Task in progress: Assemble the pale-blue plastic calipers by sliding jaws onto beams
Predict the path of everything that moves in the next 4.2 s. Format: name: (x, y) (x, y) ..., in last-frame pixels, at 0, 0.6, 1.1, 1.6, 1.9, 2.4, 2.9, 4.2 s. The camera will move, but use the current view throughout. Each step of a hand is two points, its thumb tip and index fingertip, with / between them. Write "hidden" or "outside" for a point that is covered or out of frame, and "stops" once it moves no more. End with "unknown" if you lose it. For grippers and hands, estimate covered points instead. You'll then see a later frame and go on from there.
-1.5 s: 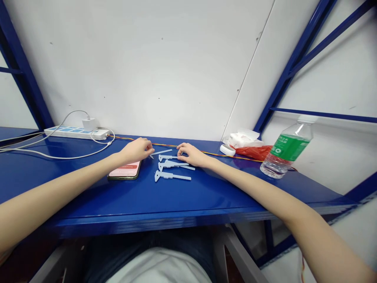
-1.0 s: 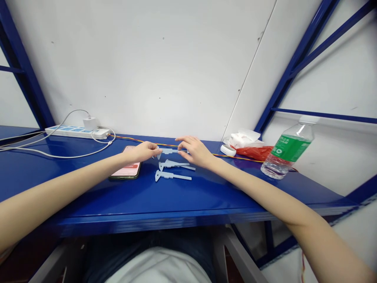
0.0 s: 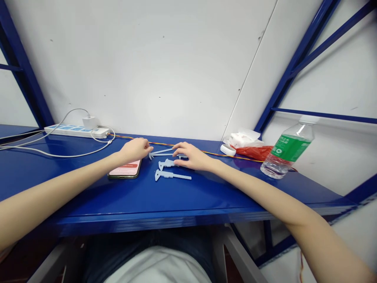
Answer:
pale-blue caliper beam: (171, 164) (173, 152) (161, 155) (163, 156) (164, 156) (167, 157) stops
pale-blue caliper beam: (181, 165) (181, 165) (181, 165) (176, 160) (174, 155) (162, 160) (168, 161) (168, 161)
pale-blue caliper beam: (173, 175) (173, 175) (173, 175) (173, 175) (173, 175) (173, 175) (174, 164) (168, 163)
pale-blue caliper sliding jaw: (166, 164) (175, 154) (183, 155) hidden hidden hidden hidden (185, 155)
pale-blue caliper sliding jaw: (172, 162) (172, 162) (172, 162) (173, 159) (175, 156) (184, 158) hidden (185, 157)
pale-blue caliper sliding jaw: (164, 174) (164, 174) (164, 174) (164, 174) (164, 174) (164, 174) (169, 163) (188, 161)
left hand: (153, 148)/(148, 152) (169, 152)/(159, 158) (153, 149)/(145, 153) (169, 159)/(158, 165) (170, 157)/(159, 161) (151, 150)/(142, 155) (165, 154)/(156, 163) (161, 166)/(168, 158)
right hand: (174, 163)/(174, 159) (174, 157)/(175, 153) (180, 158)/(180, 155) (174, 163)/(175, 161) (175, 158)/(175, 156) (177, 164)/(178, 160) (172, 167)/(173, 164) (192, 160)/(190, 154)

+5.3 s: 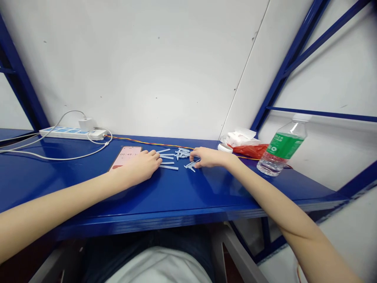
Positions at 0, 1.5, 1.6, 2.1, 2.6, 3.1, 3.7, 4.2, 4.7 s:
pale-blue caliper beam: (166, 163) (164, 157) (165, 157) (166, 157) (166, 161) (170, 165) (170, 163) (168, 156) (175, 164)
pale-blue caliper sliding jaw: (190, 165) (184, 157) (183, 157) (181, 157) (181, 161) (177, 165) (174, 163) (181, 155) (171, 164)
left hand: (154, 165)/(154, 167) (153, 154)/(150, 153) (154, 154)/(151, 154) (154, 156)/(152, 156) (156, 162)/(154, 164) (161, 165)/(158, 166) (161, 166)/(159, 164) (158, 158)/(155, 157) (165, 165)/(162, 165)
right hand: (196, 167)/(192, 164) (188, 159)/(188, 156) (187, 159)/(187, 156) (185, 160)/(186, 157) (185, 163)/(185, 161) (181, 167)/(181, 164) (177, 167)/(178, 162) (179, 157)/(182, 154) (174, 167)/(178, 162)

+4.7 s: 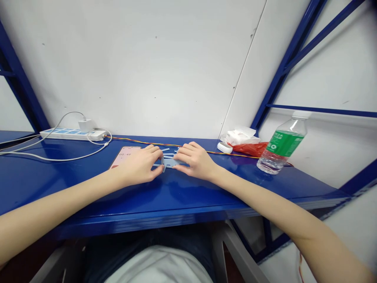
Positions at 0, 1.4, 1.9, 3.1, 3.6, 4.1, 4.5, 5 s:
pale-blue caliper beam: (173, 163) (173, 174) stops
pale-blue caliper beam: (162, 166) (162, 166) (161, 168) (161, 156) (162, 154) (165, 155) (169, 159) (167, 156)
pale-blue caliper sliding jaw: hidden hidden (184, 155) (179, 155) (179, 154) (175, 155) (174, 160) (177, 156)
pale-blue caliper sliding jaw: (170, 163) (167, 174) stops
left hand: (163, 164)/(160, 164) (155, 166)/(152, 168) (150, 165)/(148, 168) (150, 158)/(147, 160) (150, 155)/(148, 156) (153, 156)/(151, 157) (160, 161)/(156, 160) (158, 163)/(154, 153)
right hand: (172, 166)/(176, 161) (171, 174)/(175, 171) (191, 156)/(191, 154) (190, 153)/(189, 156) (188, 152)/(186, 155) (184, 152)/(184, 155) (174, 165)/(176, 161) (178, 159)/(179, 157)

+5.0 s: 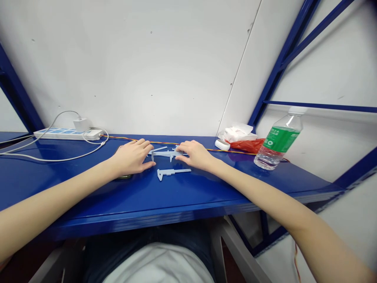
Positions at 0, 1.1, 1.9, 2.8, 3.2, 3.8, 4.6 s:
pale-blue caliper sliding jaw: (175, 154) (171, 156) (168, 158) (166, 159) (171, 153) (172, 152) (174, 150)
left hand: (155, 162)/(151, 152) (158, 165)/(153, 156) (163, 165)/(156, 156) (155, 160)/(155, 161) (158, 158)/(157, 152) (156, 161)/(155, 152) (155, 160)/(154, 145)
right hand: (176, 157)/(177, 154) (172, 160)/(174, 157) (168, 161)/(169, 158) (166, 162)/(168, 160) (172, 155)/(174, 152) (173, 155)/(175, 153) (175, 154)/(176, 151)

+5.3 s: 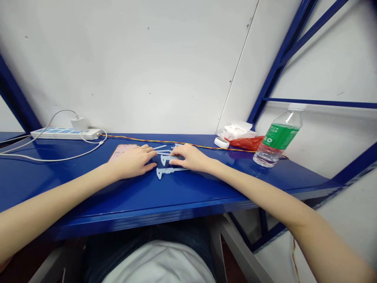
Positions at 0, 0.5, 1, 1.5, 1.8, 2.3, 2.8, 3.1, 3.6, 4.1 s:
pale-blue caliper beam: (163, 154) (163, 154) (156, 158) (155, 160) (156, 158) (157, 150) (156, 149) (158, 149) (166, 151) (163, 148)
pale-blue caliper sliding jaw: hidden (176, 153) (175, 156) (175, 157) (175, 155) (174, 150) (174, 150) (173, 150) (168, 152) (170, 149)
left hand: (156, 164)/(155, 160) (148, 157)/(150, 154) (145, 159)/(144, 161) (144, 163)/(142, 165) (146, 159)/(144, 161) (147, 151)/(146, 152) (146, 150)/(145, 150) (148, 149)/(145, 150) (157, 152)/(153, 152) (154, 154)/(150, 146)
right hand: (170, 163)/(170, 161) (180, 154)/(178, 151) (181, 155)/(180, 156) (181, 155)/(180, 156) (180, 154)/(179, 156) (180, 150)/(179, 150) (179, 150)/(177, 149) (178, 150)/(178, 149) (171, 155)/(171, 151) (175, 151)/(175, 150)

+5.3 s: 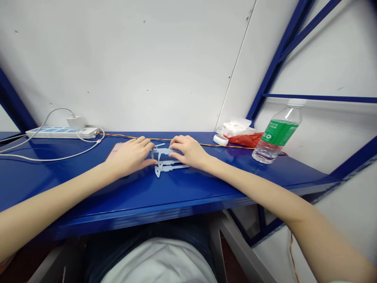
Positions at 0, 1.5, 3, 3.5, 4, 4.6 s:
pale-blue caliper beam: (165, 151) (166, 155) (174, 158) stops
left hand: (157, 161)/(152, 150) (153, 158)/(151, 159) (145, 156)/(144, 159) (143, 159)/(143, 161) (144, 155)/(142, 158) (146, 150)/(142, 151)
right hand: (169, 154)/(170, 153) (166, 157)/(166, 154) (180, 148)/(180, 147) (183, 150)/(183, 150) (181, 151)/(180, 151) (178, 147)/(176, 147)

